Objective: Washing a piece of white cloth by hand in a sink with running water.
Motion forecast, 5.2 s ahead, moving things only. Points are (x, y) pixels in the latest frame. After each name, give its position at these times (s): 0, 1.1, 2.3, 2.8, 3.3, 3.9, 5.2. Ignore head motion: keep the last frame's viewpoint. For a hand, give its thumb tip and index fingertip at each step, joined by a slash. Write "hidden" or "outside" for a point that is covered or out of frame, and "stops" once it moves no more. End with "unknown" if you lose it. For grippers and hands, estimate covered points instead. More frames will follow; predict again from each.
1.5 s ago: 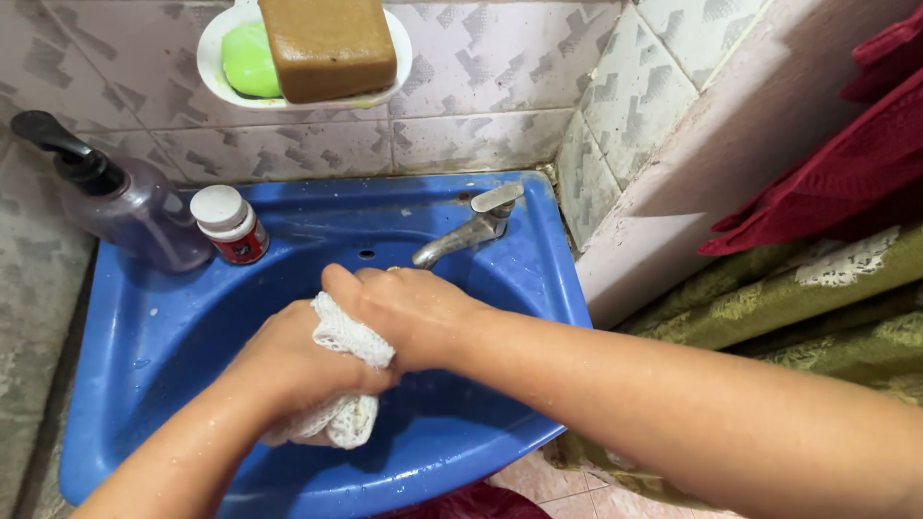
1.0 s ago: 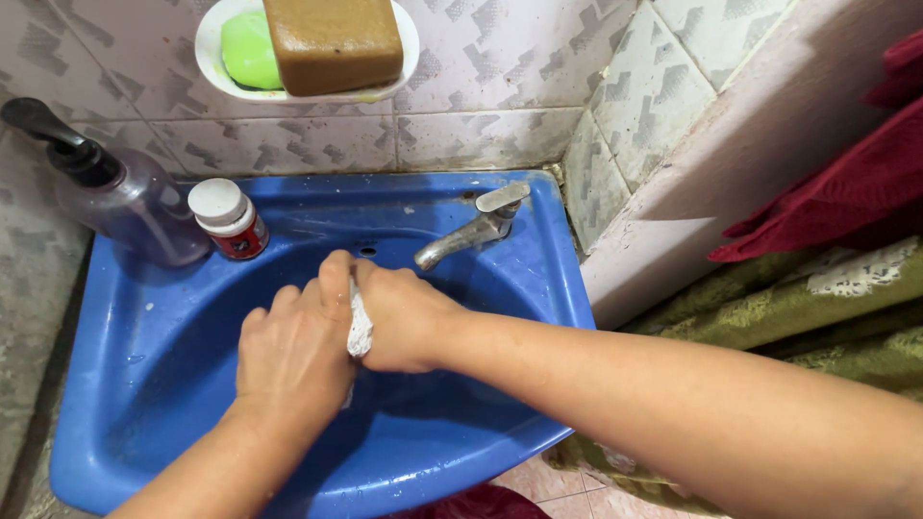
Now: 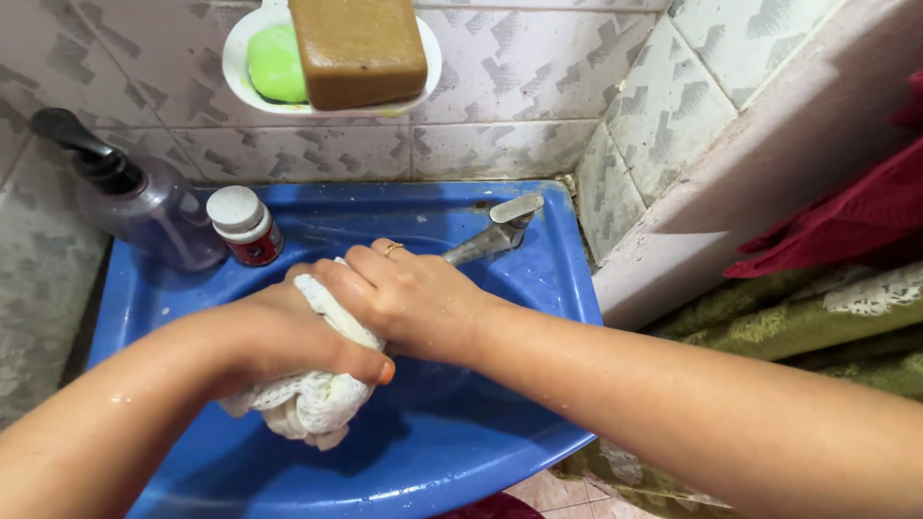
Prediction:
white lace-trimmed cloth: (317, 386) (392, 304) (300, 222) (271, 220) (300, 215) (308, 221) (350, 290)
left hand: (382, 378)/(359, 352) (367, 306)/(373, 289) (366, 228)/(251, 205) (329, 232)/(223, 215) (340, 225)/(253, 200) (343, 229)/(260, 199) (328, 308)/(313, 275)
right hand: (354, 312)/(316, 268) (354, 339)/(348, 305) (380, 221)/(305, 238) (311, 230)/(282, 230) (320, 232)/(281, 241) (333, 232)/(288, 240) (351, 307)/(352, 279)

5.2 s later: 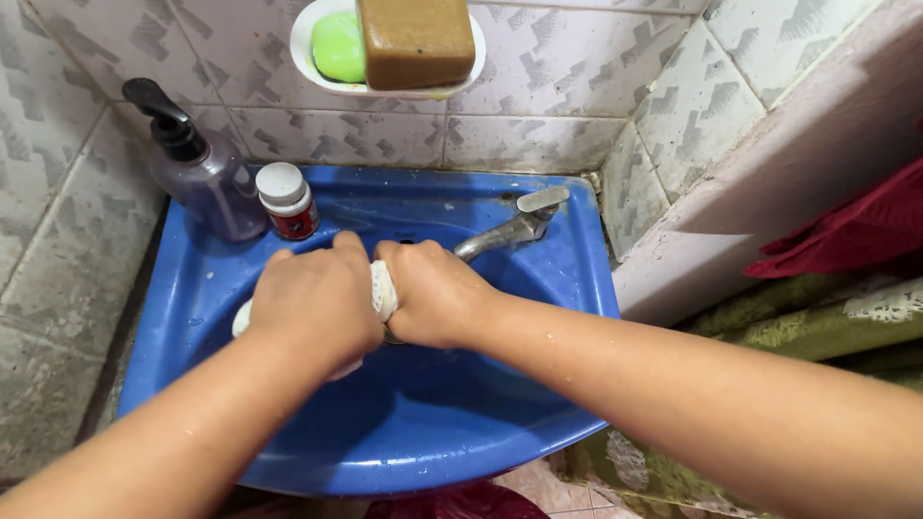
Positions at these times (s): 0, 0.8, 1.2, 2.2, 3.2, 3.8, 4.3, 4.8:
white lace-trimmed cloth: (382, 291) (395, 277) (383, 271) (364, 260) (341, 274) (300, 291) (374, 235) (388, 183)
left hand: (360, 308)/(347, 275) (379, 276)/(379, 269) (389, 300)/(368, 258) (335, 153)/(391, 194) (186, 180)/(255, 232) (207, 121)/(314, 189) (262, 211)/(317, 209) (344, 250)/(360, 189)
right hand: (383, 309)/(385, 281) (389, 323)/(386, 310) (389, 319)/(375, 295) (413, 137)/(371, 158) (514, 40)/(485, 81) (447, 347)/(361, 158) (449, 123)/(407, 87) (410, 90)/(393, 22)

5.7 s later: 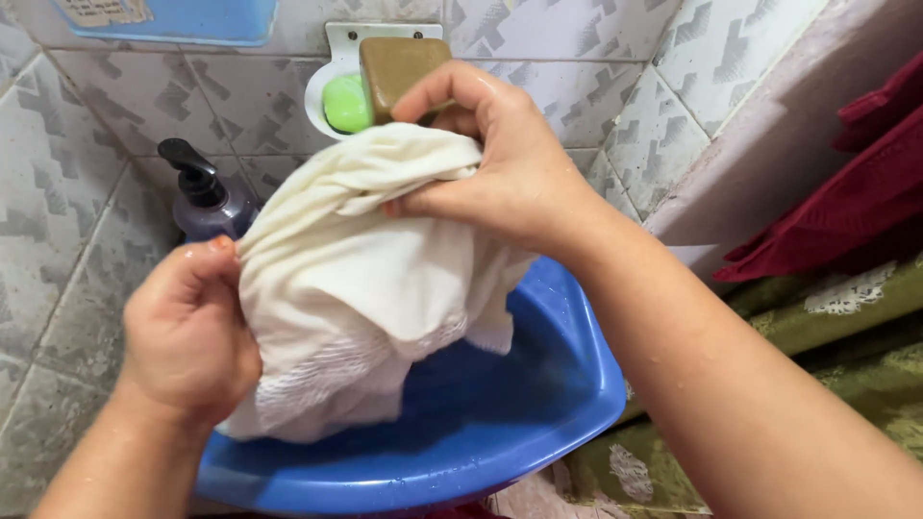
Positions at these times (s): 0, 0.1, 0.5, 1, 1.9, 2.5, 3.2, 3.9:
white lace-trimmed cloth: (368, 274) (359, 280) (395, 270) (404, 274) (386, 247) (464, 239) (432, 275) (476, 232)
left hand: (226, 246)/(265, 244) (215, 203)/(320, 211) (234, 202)/(319, 213) (284, 197)/(321, 186) outside/(335, 8) (279, 132)/(296, 124) (277, 90)/(281, 131) (431, 349)/(429, 266)
right hand: (397, 208)/(399, 120) (408, 222)/(398, 123) (445, 109)/(396, 143) (468, 91)/(441, 122) (505, 314)/(480, 271) (706, 156)/(582, 91) (506, 206)/(453, 230) (577, 127)/(487, 105)

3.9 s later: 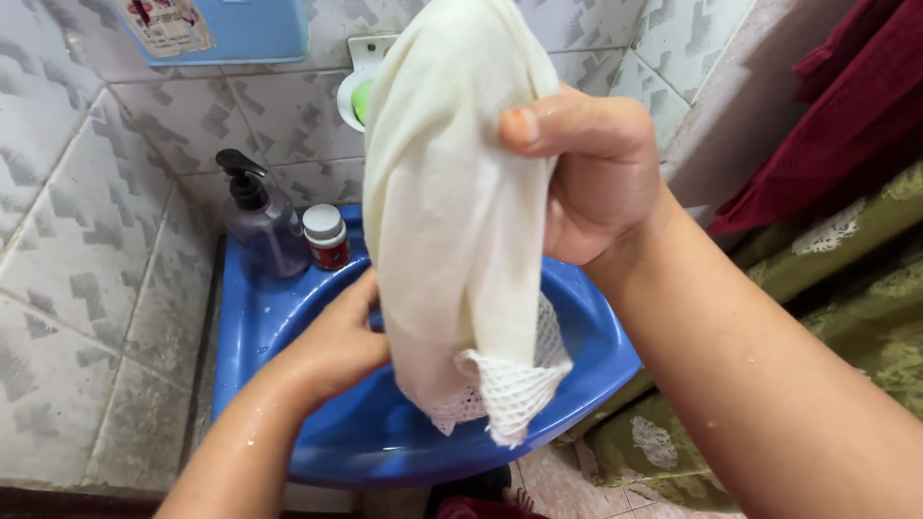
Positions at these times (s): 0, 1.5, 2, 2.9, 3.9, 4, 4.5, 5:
white lace-trimmed cloth: (459, 223) (435, 273) (423, 271) (465, 266) (384, 398) (373, 406) (322, 350) (302, 328)
left hand: (430, 339)/(424, 264) (309, 250)/(311, 245) (343, 152)/(376, 142) (471, 351)/(373, 161) (441, 359)/(433, 331) (423, 343)/(385, 293) (418, 312)/(413, 265) (408, 282)/(409, 251)
right hand: (523, 118)/(450, 109) (558, 130)/(548, 138) (464, 258)/(447, 202) (448, 231)/(438, 155) (434, 335)/(411, 290) (433, 324)/(425, 299) (431, 341)/(417, 323) (419, 331)/(404, 295)

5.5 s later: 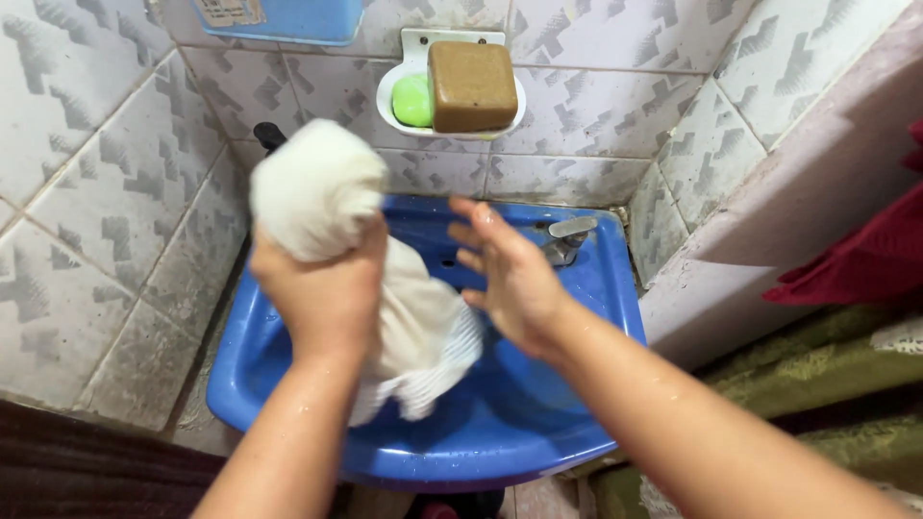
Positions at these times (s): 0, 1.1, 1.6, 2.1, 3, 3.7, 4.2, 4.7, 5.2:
white lace-trimmed cloth: (378, 259) (333, 250) (476, 351) (503, 454) outside (553, 458) (488, 445) outside hidden
left hand: (375, 207)/(328, 178) (364, 225)/(341, 213) (501, 347)/(478, 317) (522, 446)/(518, 441) (512, 511)/(524, 485) (550, 451)/(561, 421) (532, 473)/(481, 382) outside unknown
right hand: (486, 208)/(455, 204) (439, 262)/(363, 266) (443, 266)/(433, 251) (386, 322)/(397, 335) (355, 400)/(390, 406) (390, 368)/(415, 369) (309, 355)/(298, 379) outside unknown

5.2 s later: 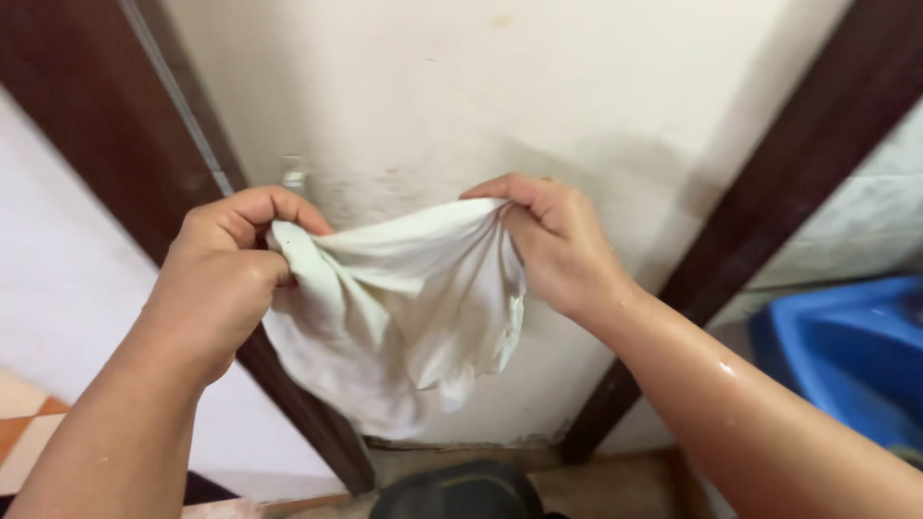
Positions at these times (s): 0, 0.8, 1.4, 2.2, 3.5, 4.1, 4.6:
white lace-trimmed cloth: (401, 303) (270, 352) (235, 373) (225, 340) (269, 319) (248, 309) (319, 196)
left hand: (294, 270)/(325, 239) (162, 355)/(163, 360) outside outside (14, 497)/outside (259, 251)/(172, 202) (316, 301)/(302, 246)
right hand: (509, 213)/(469, 204) (298, 138)/(246, 143) (323, 271)/(308, 243) (329, 157)/(354, 178) (219, 153)/(161, 115) (84, 106)/(39, 29) outside

